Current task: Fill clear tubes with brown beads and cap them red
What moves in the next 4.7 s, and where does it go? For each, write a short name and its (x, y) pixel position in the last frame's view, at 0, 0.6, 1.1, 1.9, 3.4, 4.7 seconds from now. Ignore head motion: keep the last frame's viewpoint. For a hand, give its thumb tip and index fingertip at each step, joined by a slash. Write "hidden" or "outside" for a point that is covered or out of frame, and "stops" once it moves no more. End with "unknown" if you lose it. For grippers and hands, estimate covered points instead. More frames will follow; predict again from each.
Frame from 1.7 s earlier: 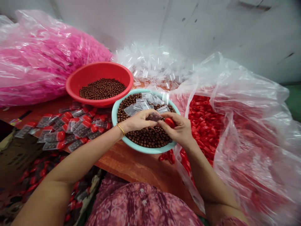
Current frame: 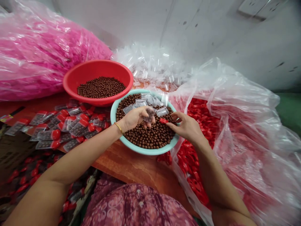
clear plastic tube: (149, 114) (151, 116) (151, 119) (151, 120) (154, 126) hidden
red cap: (163, 121) (162, 109) (154, 114) (155, 117) (159, 126) hidden
left hand: (148, 117)/(153, 113) (155, 125)/(155, 119) (151, 125)/(152, 122) (154, 127)/(153, 124) (154, 133)/(152, 131) unknown
right hand: (165, 123)/(168, 118) (163, 114)/(159, 113) (157, 120)/(150, 110) (156, 123)/(152, 112) unknown

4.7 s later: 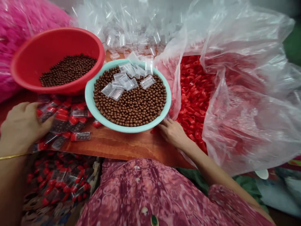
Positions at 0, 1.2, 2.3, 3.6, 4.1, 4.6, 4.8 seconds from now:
clear plastic tube: (116, 94) (125, 101) (139, 94) (140, 93) (138, 98) (138, 106) (137, 105)
red cap: hidden (170, 118) (189, 115) (145, 85) (142, 92) (142, 102) (139, 102)
right hand: (161, 129)/(157, 126) (169, 123)/(168, 119) (184, 117)/(182, 115) (150, 93)/(141, 82) (145, 99)/(135, 92) (141, 73)/(122, 66) (132, 75)/(116, 69)

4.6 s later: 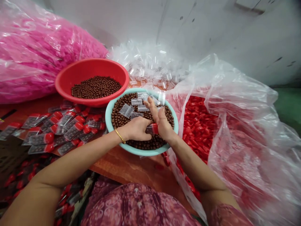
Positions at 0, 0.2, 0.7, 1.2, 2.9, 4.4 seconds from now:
clear plastic tube: (150, 129) (148, 128) (117, 119) hidden hidden hidden
red cap: (155, 129) (153, 128) (121, 115) hidden hidden hidden
clear plastic tube: (136, 116) (136, 116) (136, 116) (136, 116) hidden (150, 123)
red cap: hidden hidden hidden hidden (192, 147) (155, 119)
left hand: (149, 136)/(147, 134) (148, 134)/(146, 131) (126, 124)/(121, 121) (105, 117)/(104, 112) (142, 124)/(141, 128) (153, 129)/(152, 125)
right hand: (162, 108)/(145, 96) (157, 109)/(140, 98) (203, 114)/(185, 112) (179, 142)/(181, 143) (188, 146)/(188, 146) (157, 126)/(151, 112)

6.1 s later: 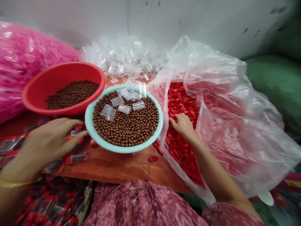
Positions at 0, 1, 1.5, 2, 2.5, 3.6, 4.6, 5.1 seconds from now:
clear plastic tube: (124, 109) (131, 115) (130, 115) (126, 113) (130, 117) (127, 124) (105, 129) hidden
red cap: hidden (189, 120) (157, 113) (145, 112) (135, 111) (131, 121) (111, 125) hidden
left hand: (91, 127)/(89, 123) (132, 119)/(133, 119) (135, 124)/(137, 115) (131, 122)/(133, 112) (134, 125)/(137, 116) (130, 129)/(128, 127) (120, 128)/(116, 128) unknown
right hand: (170, 118)/(173, 120) (189, 120)/(187, 120) (159, 114)/(153, 113) (146, 111)/(142, 111) (137, 110)/(132, 109) (131, 123)/(125, 115) (157, 96)/(142, 94) (174, 120)/(174, 117)

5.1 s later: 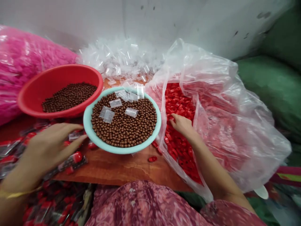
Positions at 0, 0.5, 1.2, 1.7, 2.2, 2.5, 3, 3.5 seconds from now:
clear plastic tube: (132, 112) (131, 113) (132, 114) (128, 114) (130, 117) (128, 118) (128, 117) (126, 116)
red cap: hidden (189, 120) (187, 119) (160, 110) (133, 110) (130, 111) (133, 109) (128, 112)
right hand: (171, 120)/(171, 117) (185, 119)/(186, 120) (188, 117)/(186, 115) (161, 111)/(157, 111) (134, 111)/(130, 110) (133, 114)/(127, 109) (135, 113)/(130, 106) (134, 118)/(124, 106)

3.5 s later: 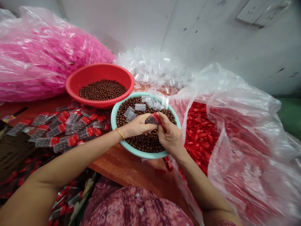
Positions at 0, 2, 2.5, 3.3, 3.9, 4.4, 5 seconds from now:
clear plastic tube: (131, 116) (131, 116) (134, 115) (145, 118) (156, 120) (153, 120) (152, 125)
red cap: hidden hidden hidden (214, 140) (186, 125) (160, 116) (157, 124)
left hand: (159, 127)/(154, 124) (114, 123)/(113, 121) (136, 119)/(128, 114) (149, 123)/(148, 122) (159, 129)/(161, 122) (159, 126)/(158, 123) (153, 131)/(151, 129)
right hand: (160, 125)/(155, 112) (195, 147)/(193, 144) (190, 145)/(192, 145) (211, 145)/(213, 139) (189, 128)/(182, 124) (162, 122)/(157, 112) (158, 131)/(154, 115)

